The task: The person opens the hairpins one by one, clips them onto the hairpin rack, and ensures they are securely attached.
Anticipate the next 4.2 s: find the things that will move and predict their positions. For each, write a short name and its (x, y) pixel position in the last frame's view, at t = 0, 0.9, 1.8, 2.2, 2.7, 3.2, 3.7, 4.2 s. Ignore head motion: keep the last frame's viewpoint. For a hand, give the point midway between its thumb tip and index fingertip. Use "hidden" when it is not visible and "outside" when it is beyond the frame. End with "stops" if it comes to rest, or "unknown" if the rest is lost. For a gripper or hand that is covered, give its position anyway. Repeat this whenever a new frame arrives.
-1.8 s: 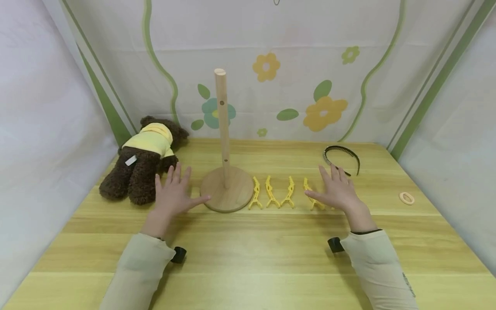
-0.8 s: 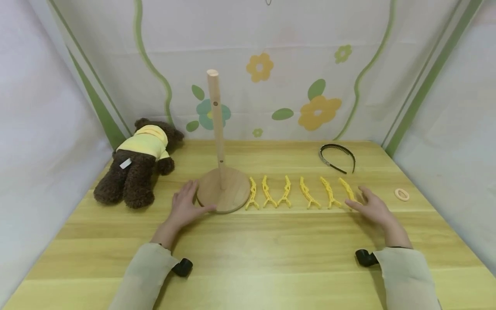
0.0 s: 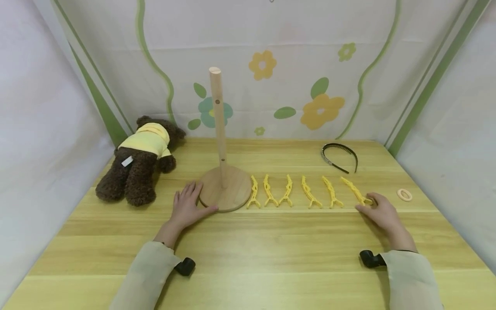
yellow hair clip: (357, 191) (359, 189) (341, 167) (302, 158) (258, 168) (243, 174) (232, 174) (228, 175)
right hand: (366, 200) (376, 197) (358, 175) (318, 166) (274, 173) (255, 178) (244, 177) (241, 177)

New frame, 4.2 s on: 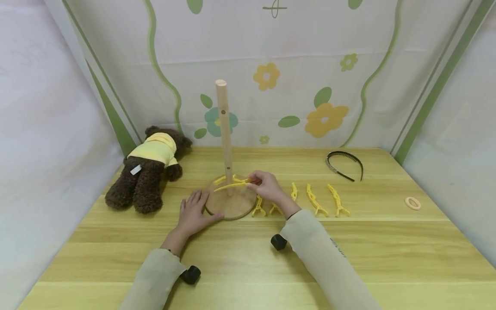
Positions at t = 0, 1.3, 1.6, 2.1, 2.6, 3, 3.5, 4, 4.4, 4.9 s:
right hand: (246, 184) (306, 182) (334, 189) (346, 205) (348, 208) (348, 206) (350, 207) (355, 206) (357, 204) (356, 196)

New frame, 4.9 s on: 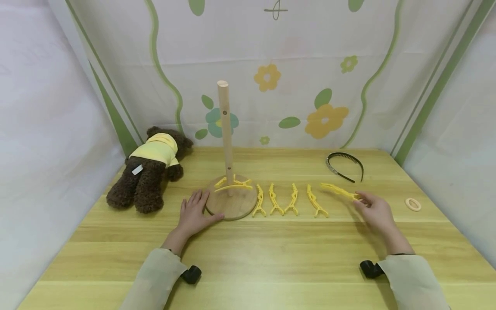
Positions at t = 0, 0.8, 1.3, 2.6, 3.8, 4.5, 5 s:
yellow hair clip: (341, 192) (272, 172) (243, 174) (234, 175) stops
right hand: (357, 197) (287, 177) (256, 174) (246, 175) (312, 193) (327, 210) (327, 210)

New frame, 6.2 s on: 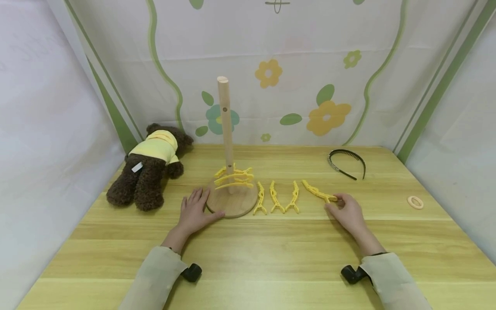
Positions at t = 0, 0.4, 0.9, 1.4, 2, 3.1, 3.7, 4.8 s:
yellow hair clip: (319, 193) (319, 191) (319, 182) (290, 173) (245, 167) (233, 165) stops
right hand: (332, 201) (337, 195) (336, 186) (308, 173) (261, 166) (249, 164) (263, 160) (299, 203)

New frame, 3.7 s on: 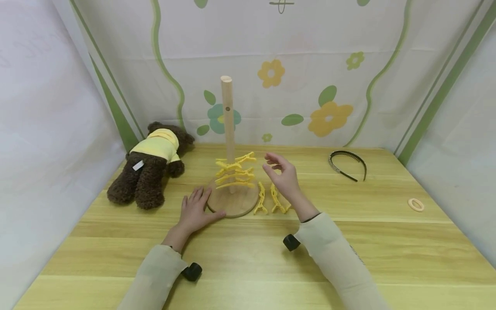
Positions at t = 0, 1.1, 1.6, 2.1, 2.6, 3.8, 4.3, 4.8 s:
yellow hair clip: (297, 195) (297, 195) (295, 196) (295, 195) (296, 195) (303, 189) (303, 159) (260, 150)
right hand: (265, 161) (300, 204) (302, 205) (299, 205) (299, 206) (315, 195) (316, 169) (276, 157)

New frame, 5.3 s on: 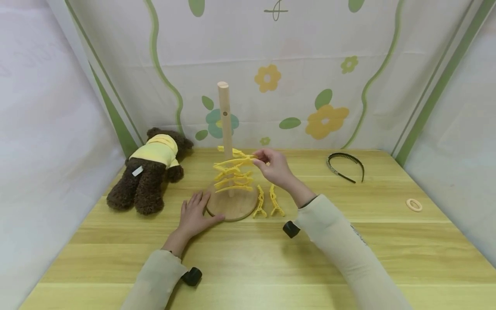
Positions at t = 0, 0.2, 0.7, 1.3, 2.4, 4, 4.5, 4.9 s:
yellow hair clip: (274, 200) (274, 200) (274, 200) (274, 200) (274, 200) (282, 194) (291, 192) (294, 183)
right hand: (253, 160) (250, 160) (247, 161) (268, 165) (281, 209) (293, 202) (303, 196) (310, 184)

